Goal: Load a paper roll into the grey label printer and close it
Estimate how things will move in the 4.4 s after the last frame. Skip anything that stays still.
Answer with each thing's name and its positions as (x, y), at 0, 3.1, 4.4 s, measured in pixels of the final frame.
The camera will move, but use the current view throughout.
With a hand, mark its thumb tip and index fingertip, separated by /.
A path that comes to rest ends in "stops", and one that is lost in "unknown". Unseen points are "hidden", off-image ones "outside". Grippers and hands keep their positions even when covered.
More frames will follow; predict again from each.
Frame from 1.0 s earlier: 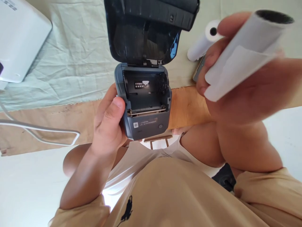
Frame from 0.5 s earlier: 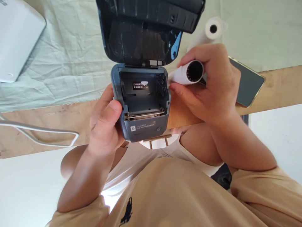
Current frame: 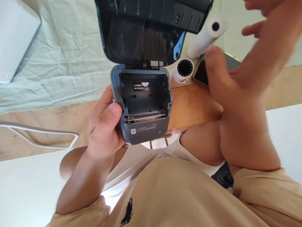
right hand: (211, 50)/(216, 15) (172, 104)/(172, 91) (169, 108)/(156, 105)

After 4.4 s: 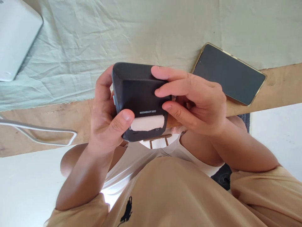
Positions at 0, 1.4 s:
left hand: (124, 114)/(124, 71) (101, 85)/(133, 94)
right hand: (166, 105)/(153, 101) (195, 90)/(189, 98)

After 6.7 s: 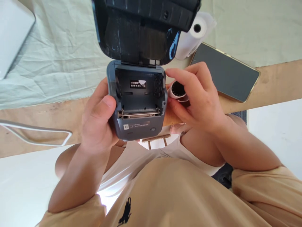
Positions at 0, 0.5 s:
thin white paper roll with wide black core: (178, 91) (152, 98)
left hand: (114, 92)/(139, 81) (118, 101)/(133, 83)
right hand: (176, 96)/(166, 74) (165, 101)/(143, 91)

